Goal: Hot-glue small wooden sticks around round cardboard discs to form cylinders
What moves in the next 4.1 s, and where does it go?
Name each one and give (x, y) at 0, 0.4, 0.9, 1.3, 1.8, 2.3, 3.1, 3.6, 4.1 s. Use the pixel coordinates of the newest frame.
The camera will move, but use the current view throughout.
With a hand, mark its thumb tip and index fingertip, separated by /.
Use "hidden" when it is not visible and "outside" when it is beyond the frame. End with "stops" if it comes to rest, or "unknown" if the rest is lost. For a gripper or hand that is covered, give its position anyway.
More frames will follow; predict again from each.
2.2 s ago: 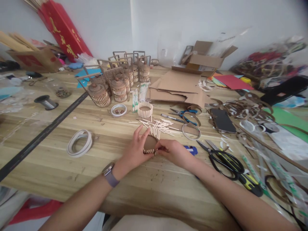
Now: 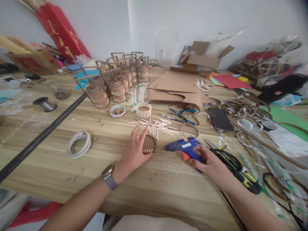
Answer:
blue hot glue gun: (189, 150) (185, 154) (179, 158) (178, 158) (177, 158) (177, 158) (177, 158) (188, 155) (188, 156)
right hand: (187, 159)/(188, 154) (176, 161)/(176, 162) (173, 163)/(169, 162) (171, 163)/(168, 159) (171, 162)/(166, 157) (171, 162)/(167, 159) (171, 162)/(166, 159) (180, 155)/(184, 168) (179, 132)/(177, 134)

